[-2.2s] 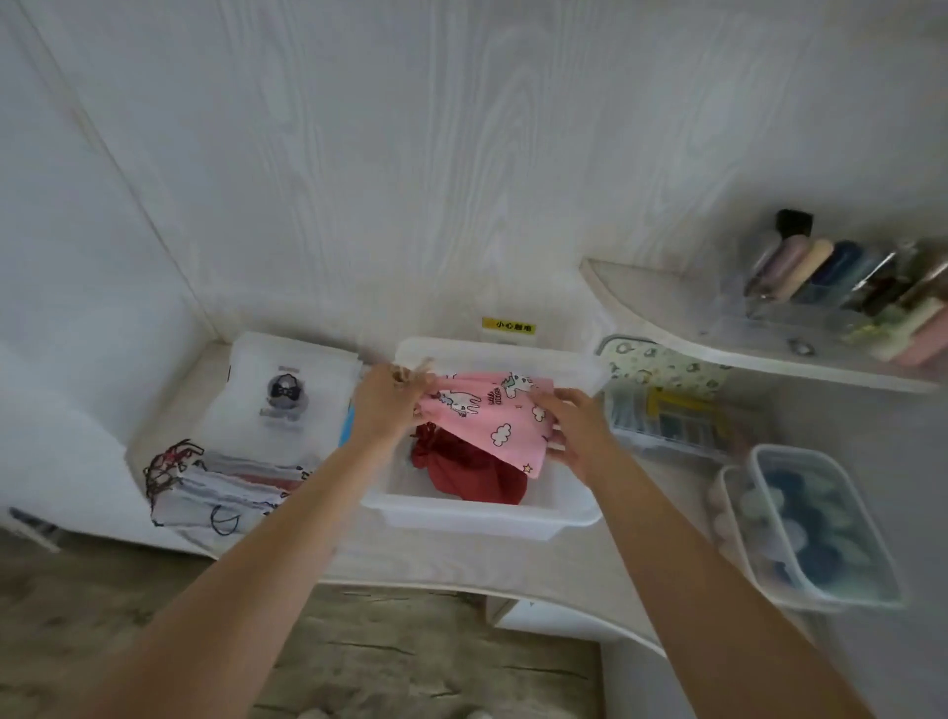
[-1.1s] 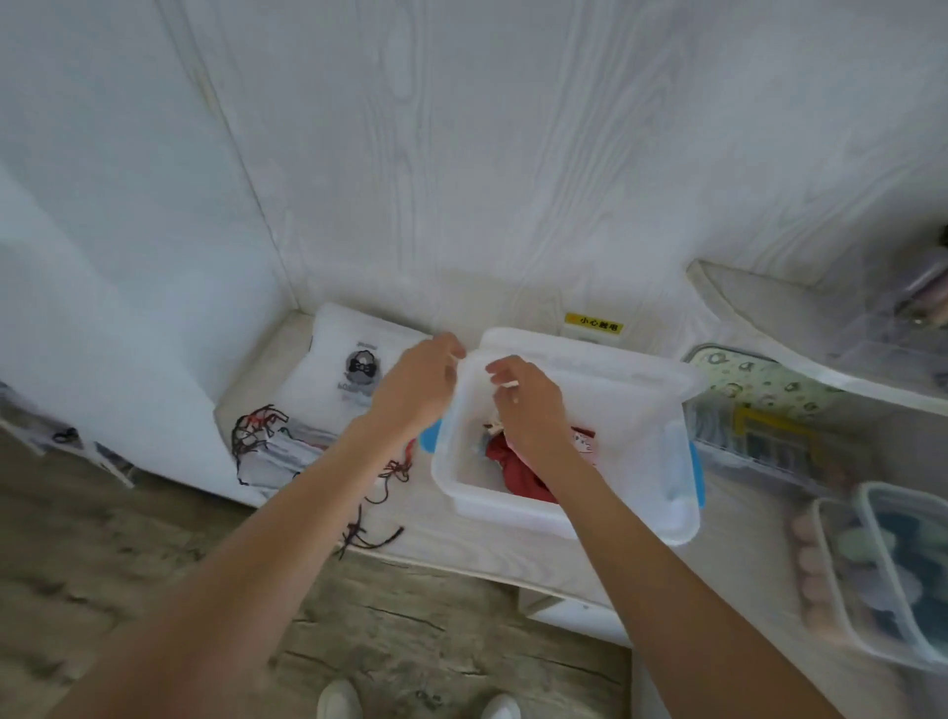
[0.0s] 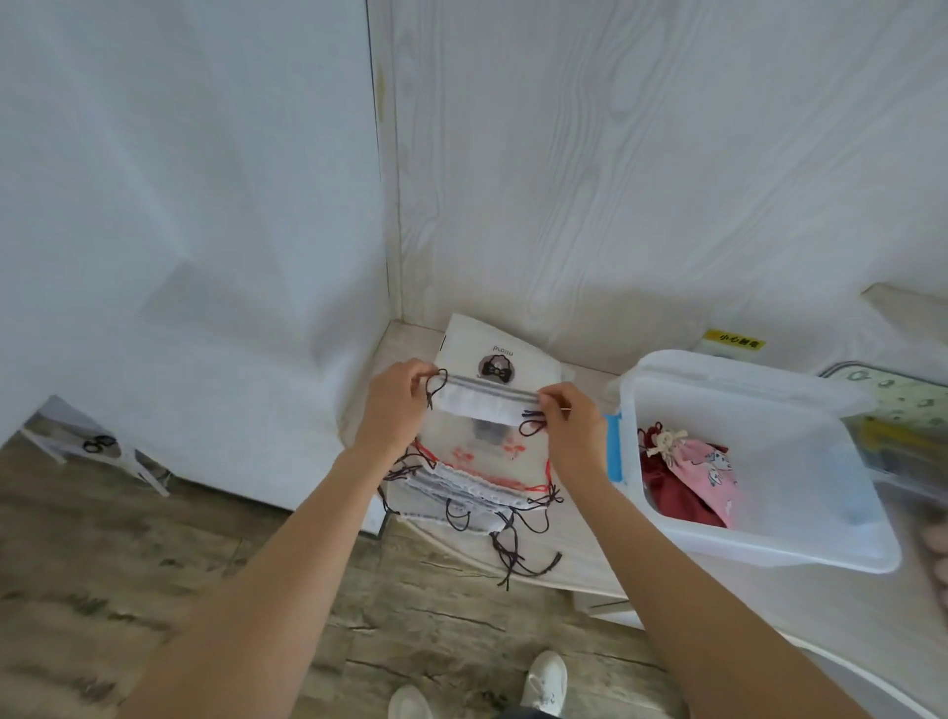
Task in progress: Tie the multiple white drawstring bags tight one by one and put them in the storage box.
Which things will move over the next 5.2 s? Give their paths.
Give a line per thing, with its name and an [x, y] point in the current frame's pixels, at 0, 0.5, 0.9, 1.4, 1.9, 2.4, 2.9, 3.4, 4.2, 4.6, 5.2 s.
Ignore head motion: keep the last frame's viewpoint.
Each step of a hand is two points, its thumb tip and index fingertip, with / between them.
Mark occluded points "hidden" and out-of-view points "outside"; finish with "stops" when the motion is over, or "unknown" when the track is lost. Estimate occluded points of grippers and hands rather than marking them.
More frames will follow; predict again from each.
white drawstring bag with cartoon logo: [486, 394] [489, 400] [488, 403] [491, 406] [486, 433] [483, 436] [487, 431] [500, 438] [502, 433] [507, 441] [512, 440]
left hand: [415, 376]/[433, 367] [442, 389]/[448, 378] [416, 367]/[428, 371] [406, 381]/[417, 378] [408, 393]/[413, 398] [423, 409]/[408, 427] [431, 389]/[424, 434] [474, 437]/[456, 431] [470, 422]/[439, 442] [474, 450]/[479, 377] [471, 427]/[459, 443]
right hand: [547, 396]/[535, 399] [533, 404]/[528, 398] [551, 412]/[544, 413] [568, 392]/[559, 389] [528, 422]/[538, 426] [527, 457]/[528, 470] [553, 419]/[548, 429] [560, 403]/[558, 424] [548, 443]/[560, 469] [557, 454]/[563, 448] [549, 439]/[547, 463]

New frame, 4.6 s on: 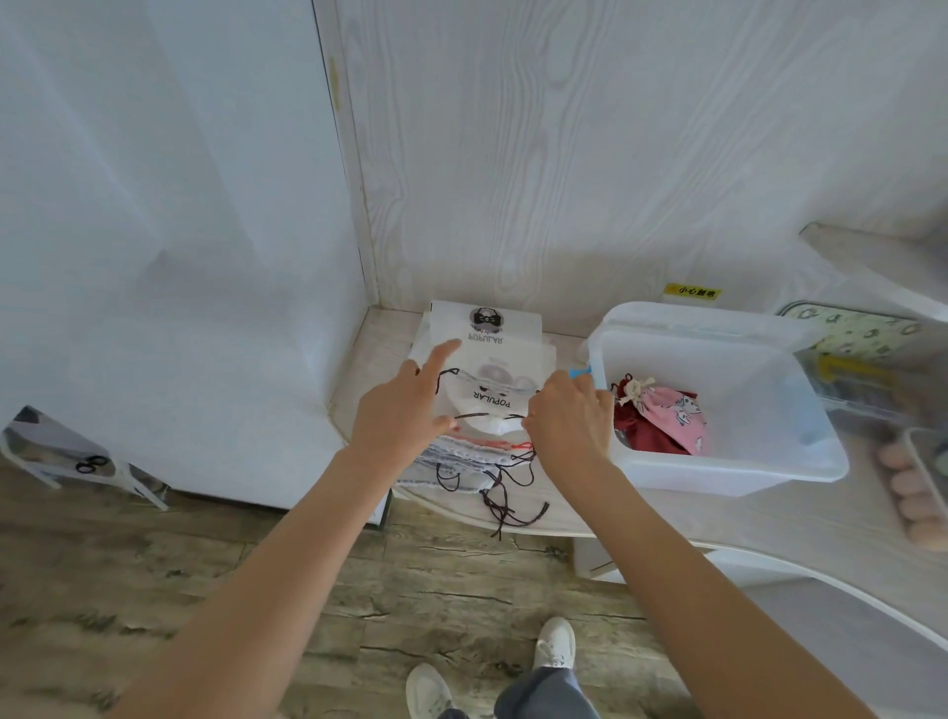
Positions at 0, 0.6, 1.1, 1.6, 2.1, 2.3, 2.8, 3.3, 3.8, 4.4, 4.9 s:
white drawstring bag with cartoon logo: [486, 400] [489, 397] [496, 374] [486, 381] [472, 387] [470, 393] [473, 394] [469, 395] [472, 417] [464, 423] [473, 421]
left hand: [455, 409]/[453, 341] [449, 386]/[440, 404] [482, 368]/[493, 371] [486, 364]/[490, 378] [471, 381]/[493, 370] [440, 375]/[456, 359] [467, 363]/[463, 380] [414, 394]/[417, 408] [439, 375]/[440, 395] [476, 332]/[463, 354] [478, 332]/[468, 343]
right hand: [533, 406]/[538, 401] [523, 391]/[523, 413] [492, 390]/[477, 391] [495, 405]/[494, 406] [491, 412]/[487, 419] [491, 395]/[490, 402] [496, 388]/[491, 394] [518, 384]/[514, 384] [480, 362]/[472, 370] [465, 404]/[462, 403] [483, 396]/[474, 395]

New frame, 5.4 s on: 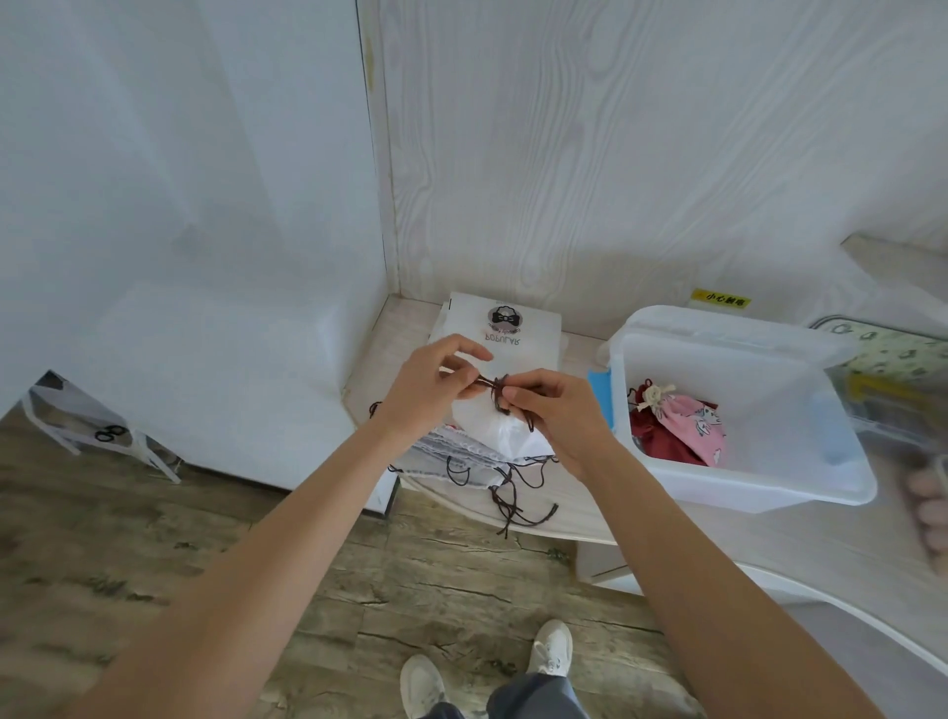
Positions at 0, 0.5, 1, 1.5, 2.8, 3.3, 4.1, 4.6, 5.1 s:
white drawstring bag with cartoon logo: [492, 420] [496, 425] [497, 426] [493, 421] [491, 404] [515, 404] [632, 312] [743, 392] [701, 432]
left hand: [470, 369]/[489, 360] [486, 380]/[497, 377] [487, 381]/[494, 375] [480, 381]/[491, 378] [472, 370]/[475, 368] [512, 409]/[506, 364] [591, 211]/[614, 221] [686, 333]/[647, 324] [634, 406]/[625, 390]
right hand: [505, 395]/[499, 384] [495, 392]/[499, 384] [489, 385]/[510, 376] [493, 388]/[517, 373] [530, 368]/[531, 370] [526, 358]/[527, 364] [621, 347]/[611, 354] [789, 405]/[783, 366] [741, 428]/[725, 420]

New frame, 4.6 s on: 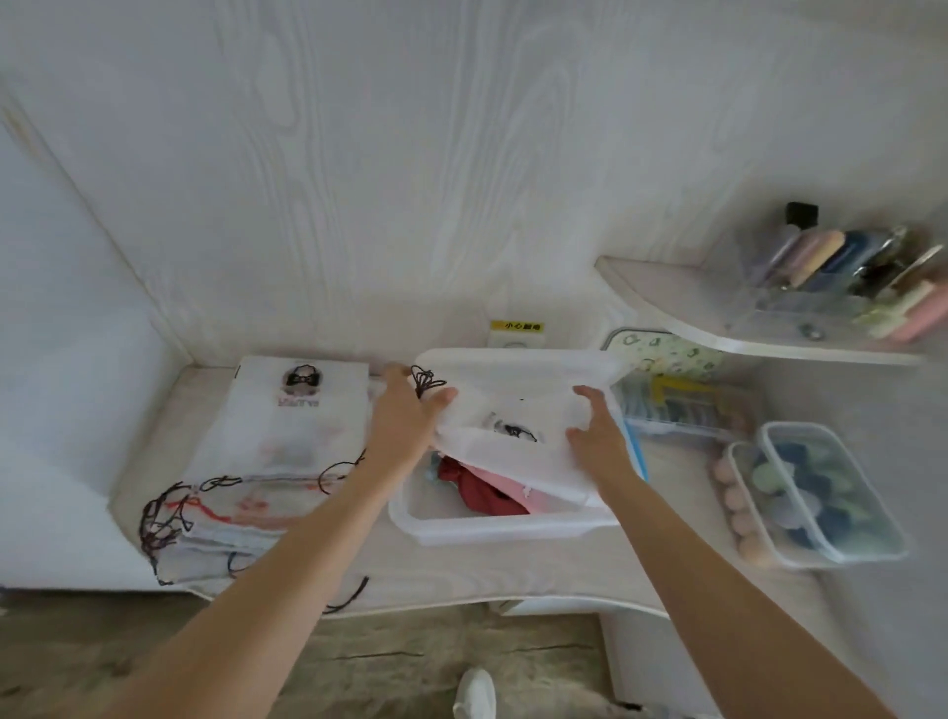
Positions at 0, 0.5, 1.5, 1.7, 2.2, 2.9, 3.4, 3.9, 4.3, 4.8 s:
white drawstring bag with cartoon logo: [511, 433] [505, 470] [487, 473] stops
white drawstring bag with cartoon logo: [286, 427] [286, 427] [298, 415] [301, 422] [252, 400] [241, 407] [247, 424] [266, 415] [273, 414] [254, 426]
left hand: [451, 381]/[420, 375] [438, 456]/[434, 438] [252, 472]/[279, 448] [235, 474]/[265, 455] [182, 376]/[200, 385] [149, 392]/[155, 385] [169, 407]/[198, 412] [231, 447]/[234, 443] [202, 415]/[205, 430] [188, 435]/[179, 439]
right hand: [575, 431]/[569, 391] [553, 455]/[544, 447] [316, 479]/[318, 453] [341, 487]/[328, 462] [301, 418]/[287, 416] [287, 436]/[287, 454] [321, 423]/[295, 434] [337, 413]/[328, 410] [342, 417]/[339, 416] [293, 411]/[268, 464]

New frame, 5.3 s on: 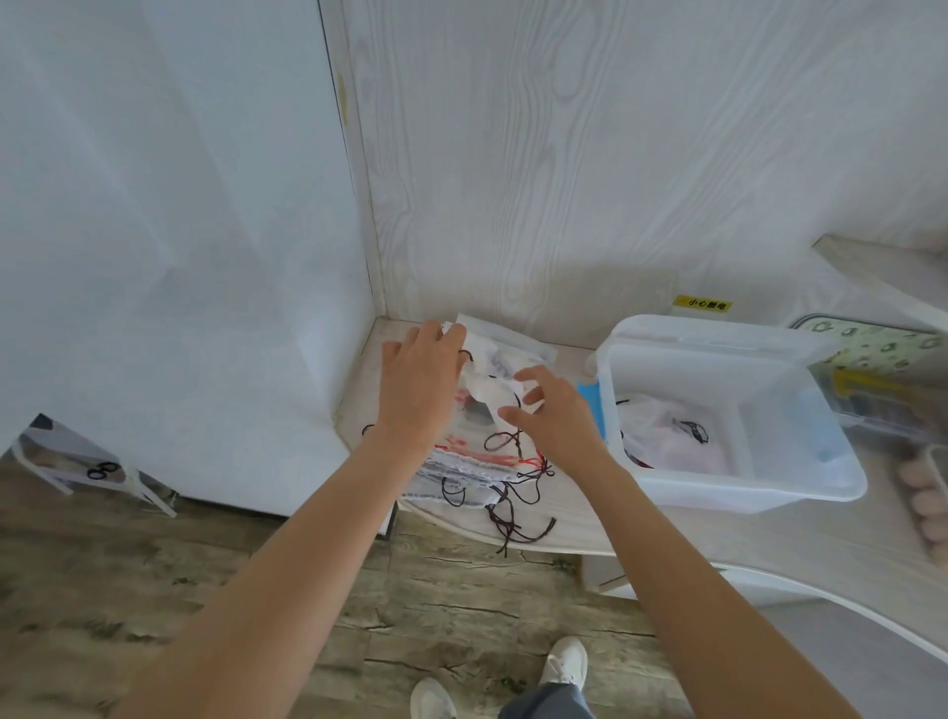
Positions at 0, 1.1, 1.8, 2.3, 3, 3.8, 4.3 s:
white drawstring bag with cartoon logo: [493, 378] [505, 381] [516, 372] [500, 354] [491, 356] [500, 384] [501, 399]
left hand: [458, 354]/[452, 348] [458, 352]/[475, 357] [471, 334]/[493, 341] [496, 341]/[514, 375] [461, 346]/[449, 348] [438, 365]/[424, 371] [463, 351]/[482, 341]
right hand: [500, 404]/[512, 382] [541, 351]/[531, 362] [478, 394]/[463, 404] [505, 400]/[502, 401] [524, 365]/[525, 376] [536, 357]/[541, 357] [518, 337]/[513, 361]

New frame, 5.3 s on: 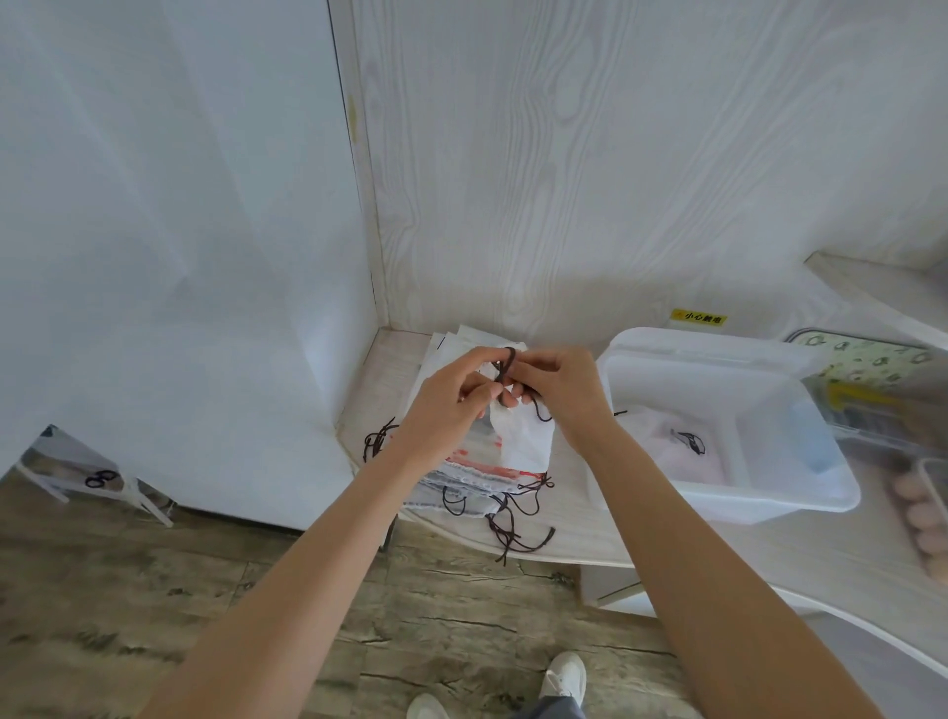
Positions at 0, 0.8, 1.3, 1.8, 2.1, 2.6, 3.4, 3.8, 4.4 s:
white drawstring bag with cartoon logo: [520, 422] [516, 412] [517, 414] [510, 416] [504, 392] [499, 395] [595, 344] [706, 391] [677, 438]
left hand: [499, 384]/[519, 354] [491, 389]/[492, 376] [500, 378]/[505, 374] [494, 371]/[503, 376] [454, 363]/[465, 365] [452, 370]/[458, 370] [547, 294]/[562, 298] [664, 355]/[645, 355] [640, 418]/[630, 409]
right hand: [511, 367]/[501, 372] [515, 370]/[501, 367] [524, 374]/[510, 373] [521, 376]/[518, 377] [525, 374]/[533, 377] [521, 395]/[527, 399] [611, 367]/[588, 377] [740, 403]/[747, 378] [702, 452]/[736, 428]

